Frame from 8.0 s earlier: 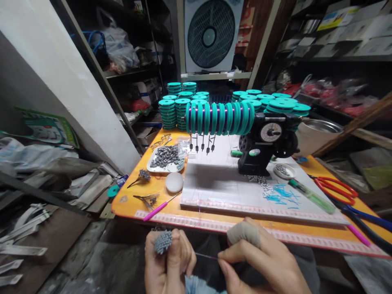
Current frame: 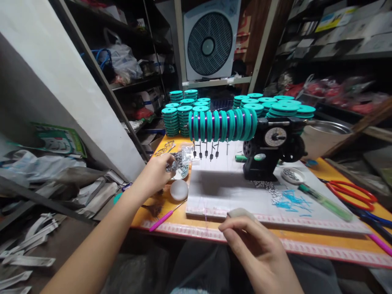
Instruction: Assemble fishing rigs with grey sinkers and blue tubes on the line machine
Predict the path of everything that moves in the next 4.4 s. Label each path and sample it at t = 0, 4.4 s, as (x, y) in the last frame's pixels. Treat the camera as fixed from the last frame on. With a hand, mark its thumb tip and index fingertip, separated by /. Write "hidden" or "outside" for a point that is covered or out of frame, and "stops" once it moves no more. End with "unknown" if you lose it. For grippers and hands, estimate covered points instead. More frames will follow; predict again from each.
bundle of small grey beads on wires: (172, 166) (176, 258)
bundle of small metal swivels on wires: (153, 208) (194, 239)
thin fishing line: (214, 229) (205, 266)
left hand: (179, 168)/(179, 164) (198, 246)/(194, 250)
right hand: (223, 229)/(219, 235) (222, 267)/(208, 279)

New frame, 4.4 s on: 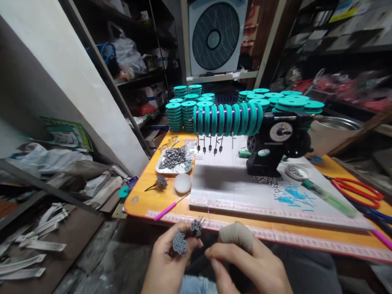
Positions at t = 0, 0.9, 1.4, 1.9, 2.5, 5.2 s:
bundle of small grey beads on wires: (179, 243) (188, 257) (185, 258) (187, 260) (178, 250) (147, 238)
bundle of small metal swivels on wires: (196, 228) (196, 236) (194, 239) (197, 242) (196, 238) (169, 190)
thin fishing line: (206, 250) (220, 244) (218, 249) (220, 250) (212, 249) (228, 235)
left hand: (200, 232)/(196, 237) (216, 241)/(213, 246) (220, 244)/(214, 256) (223, 246)/(217, 257) (207, 242)/(199, 245) (169, 225)/(176, 258)
right hand: (223, 252)/(210, 261) (231, 243)/(224, 248) (229, 250)/(218, 250) (230, 252)/(220, 248) (228, 250)/(219, 252) unknown

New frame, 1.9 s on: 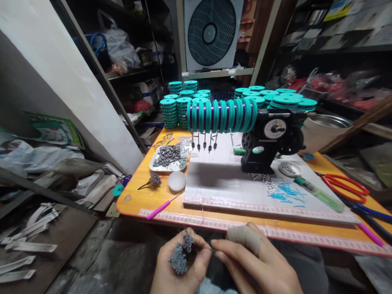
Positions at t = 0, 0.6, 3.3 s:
bundle of small grey beads on wires: (178, 261) (169, 251) (135, 241)
bundle of small metal swivels on wires: (187, 243) (187, 239) (160, 189)
thin fishing line: (213, 249) (204, 248) (220, 235)
left hand: (215, 245)/(209, 256) (199, 242)/(191, 244) (159, 226)/(166, 260)

